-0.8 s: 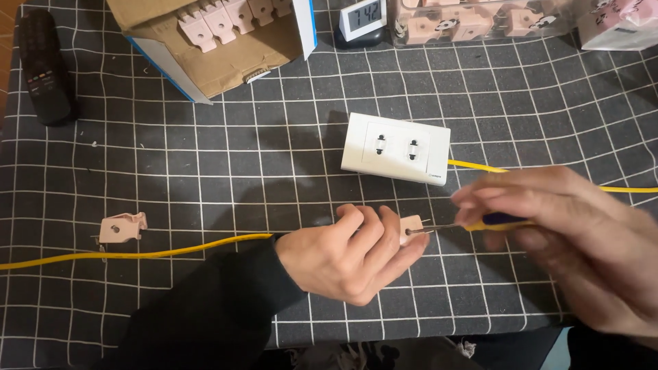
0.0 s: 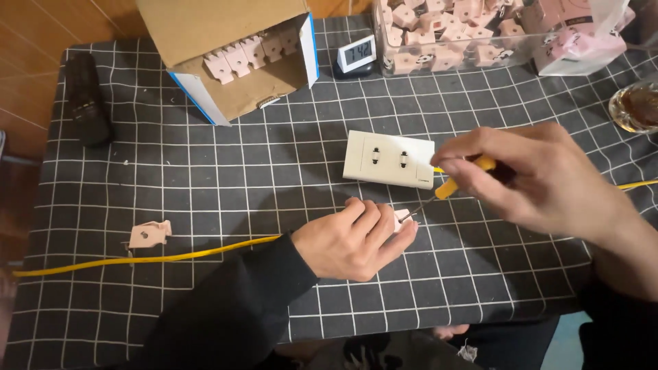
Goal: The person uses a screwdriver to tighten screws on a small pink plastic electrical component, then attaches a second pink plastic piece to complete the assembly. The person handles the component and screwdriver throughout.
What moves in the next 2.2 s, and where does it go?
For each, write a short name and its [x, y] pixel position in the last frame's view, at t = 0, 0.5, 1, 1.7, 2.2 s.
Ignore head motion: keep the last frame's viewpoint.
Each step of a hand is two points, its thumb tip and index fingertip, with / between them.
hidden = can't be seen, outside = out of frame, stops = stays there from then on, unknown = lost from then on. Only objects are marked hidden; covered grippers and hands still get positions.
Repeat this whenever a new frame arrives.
yellow and blue screwdriver: [449, 187] [437, 175] [447, 167] [454, 166] [457, 176]
small pink plastic component: [401, 220] [402, 214] [403, 208] [398, 198] [403, 206]
left hand: [397, 233]/[410, 221] [399, 223]/[411, 215] [404, 224]/[413, 211] [405, 208]/[410, 199] [409, 221]/[416, 207]
right hand: [450, 170]/[435, 160] [447, 176]/[456, 166] [465, 172]/[410, 138] [470, 169]/[439, 148] [444, 180]/[462, 171]

